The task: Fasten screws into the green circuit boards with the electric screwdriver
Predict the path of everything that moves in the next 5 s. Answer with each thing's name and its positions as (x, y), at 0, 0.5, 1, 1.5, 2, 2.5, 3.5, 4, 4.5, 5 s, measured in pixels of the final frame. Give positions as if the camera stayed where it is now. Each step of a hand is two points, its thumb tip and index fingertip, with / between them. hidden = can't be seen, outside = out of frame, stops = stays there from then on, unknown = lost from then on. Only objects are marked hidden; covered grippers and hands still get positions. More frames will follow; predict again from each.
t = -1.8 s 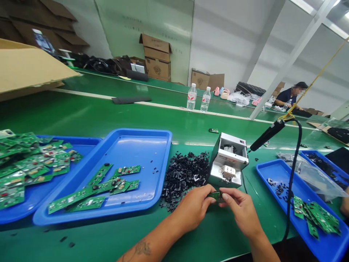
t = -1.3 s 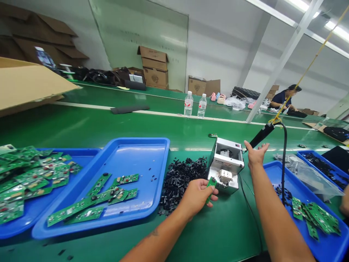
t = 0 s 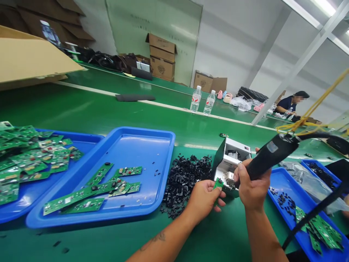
black electric screwdriver: (268, 156) (287, 164) (273, 164) (292, 171) (280, 162) (274, 162) (282, 189) (274, 145) stops
small green circuit board: (219, 185) (219, 183) (217, 183) (218, 184) (218, 184) (218, 184) (204, 165) (197, 144) stops
small green circuit board: (130, 172) (130, 172) (130, 172) (130, 172) (130, 172) (130, 172) (130, 172) (130, 172) (153, 148) (203, 171)
left hand: (225, 187)/(222, 190) (225, 185)/(222, 190) (226, 186)/(222, 189) (225, 185)/(222, 189) (226, 186)/(222, 189) (226, 185)/(222, 189) (210, 166)/(206, 160) (168, 138)/(164, 133) (165, 150)/(160, 144) (205, 167)/(202, 168)
right hand: (240, 165)/(258, 151) (246, 164)/(273, 150) (235, 165)/(259, 149) (246, 166)/(274, 153) (246, 163)/(268, 151) (239, 161)/(264, 148) (257, 200)/(276, 185) (255, 249)/(266, 222) outside/(195, 260) (195, 198)/(196, 197)

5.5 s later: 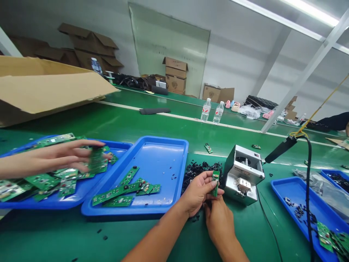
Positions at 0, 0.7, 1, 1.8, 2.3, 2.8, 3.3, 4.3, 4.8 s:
black electric screwdriver: (280, 150) (280, 150) (280, 150) (280, 150) (280, 150) (280, 150) (280, 150) (285, 149) (301, 148)
small green circuit board: (215, 183) (209, 178) (209, 179) (202, 171) (222, 201) (225, 209) (225, 210) (226, 190) (226, 190)
left hand: (221, 182)/(216, 177) (216, 179)/(213, 174) (212, 176)/(213, 171) (207, 170)/(202, 170) (223, 202)/(228, 197) (224, 213)/(229, 204) (224, 211)/(227, 214) (235, 192)/(230, 196) (235, 189)/(230, 194)
right hand: (210, 203)/(207, 197) (209, 202)/(203, 197) (210, 204)/(204, 201) (205, 204)/(207, 202) (232, 202)/(228, 200) (232, 206)/(228, 203) (232, 204)/(228, 202) (265, 152)/(274, 153) (265, 162)/(279, 146)

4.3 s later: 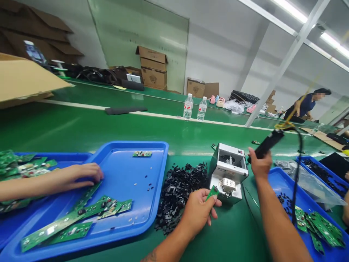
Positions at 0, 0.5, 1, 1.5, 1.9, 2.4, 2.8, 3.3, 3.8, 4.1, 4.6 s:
black electric screwdriver: (267, 145) (282, 151) (260, 172) (274, 178) (261, 176) (282, 178) (264, 170) (274, 180) (262, 178) (262, 180) (266, 177)
right hand: (249, 148)/(258, 148) (248, 163)/(261, 144) (234, 174)/(249, 159) (241, 173)/(269, 157) (232, 173)/(257, 156) (249, 174)/(279, 159) (235, 173)/(253, 162) (240, 175)/(269, 159) (230, 176)/(246, 164) (227, 177)/(243, 165) (237, 175)/(258, 162)

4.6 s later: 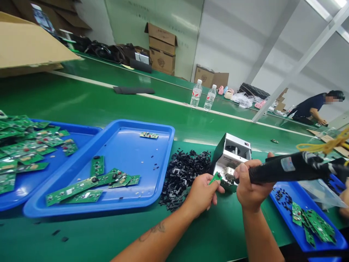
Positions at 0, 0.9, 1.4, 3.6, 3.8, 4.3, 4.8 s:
black electric screwdriver: (279, 169) (273, 157) (261, 147) (277, 158) (280, 143) stops
small green circuit board: (215, 178) (213, 181) (213, 181) (219, 133) stops
small green circuit board: (149, 135) (149, 135) (149, 135) (150, 138) (148, 129) (202, 175) (210, 188)
left hand: (221, 181)/(219, 185) (221, 181)/(219, 185) (221, 181)/(219, 186) (167, 130)/(166, 130) (164, 127)/(163, 126) (203, 176)/(194, 166) (214, 194)/(208, 179)
right hand: (243, 165)/(267, 155) (238, 155)/(266, 144) (227, 154)/(247, 140) (247, 179)/(270, 173) (221, 195)/(227, 187) (195, 197)/(193, 195) (221, 192)/(220, 184)

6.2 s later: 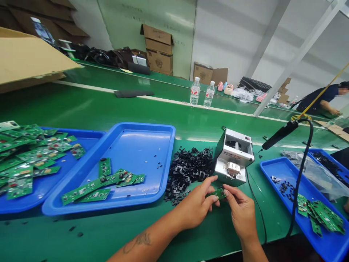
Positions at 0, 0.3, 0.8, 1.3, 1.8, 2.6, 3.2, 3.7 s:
black electric screwdriver: (279, 135) (279, 135) (279, 135) (279, 135) (298, 135) (292, 137) (278, 140) hidden
small green circuit board: (219, 194) (218, 195) (218, 196) (218, 177) stops
left hand: (217, 196)/(219, 178) (217, 197)/(222, 183) (217, 198)/(221, 201) (222, 178)/(219, 181) (219, 176)/(219, 180) (220, 176)/(221, 180) (221, 176)/(222, 181) (221, 176)/(223, 183)
right hand: (225, 191)/(222, 186) (225, 193)/(222, 189) (225, 194)/(222, 191) (266, 147)/(285, 149) (270, 140)/(283, 141) unknown

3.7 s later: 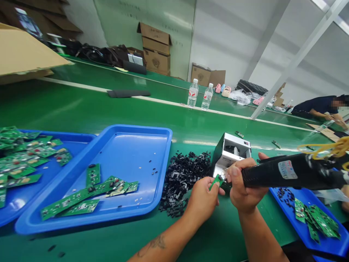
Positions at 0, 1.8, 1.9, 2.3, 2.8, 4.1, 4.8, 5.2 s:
black electric screwdriver: hidden (294, 173) (292, 181) (290, 188) (275, 145) stops
small green circuit board: (216, 182) (214, 218) (213, 227) (174, 145) stops
small green circuit board: (93, 175) (93, 175) (93, 175) (93, 175) (93, 173) (205, 175) (211, 197) (214, 198)
left hand: (220, 182)/(222, 190) (218, 196)/(219, 195) (217, 201)/(219, 198) (174, 142)/(173, 131) (86, 187)/(89, 185) (211, 179)/(209, 179) (216, 205)/(210, 196) (218, 204)/(223, 198)

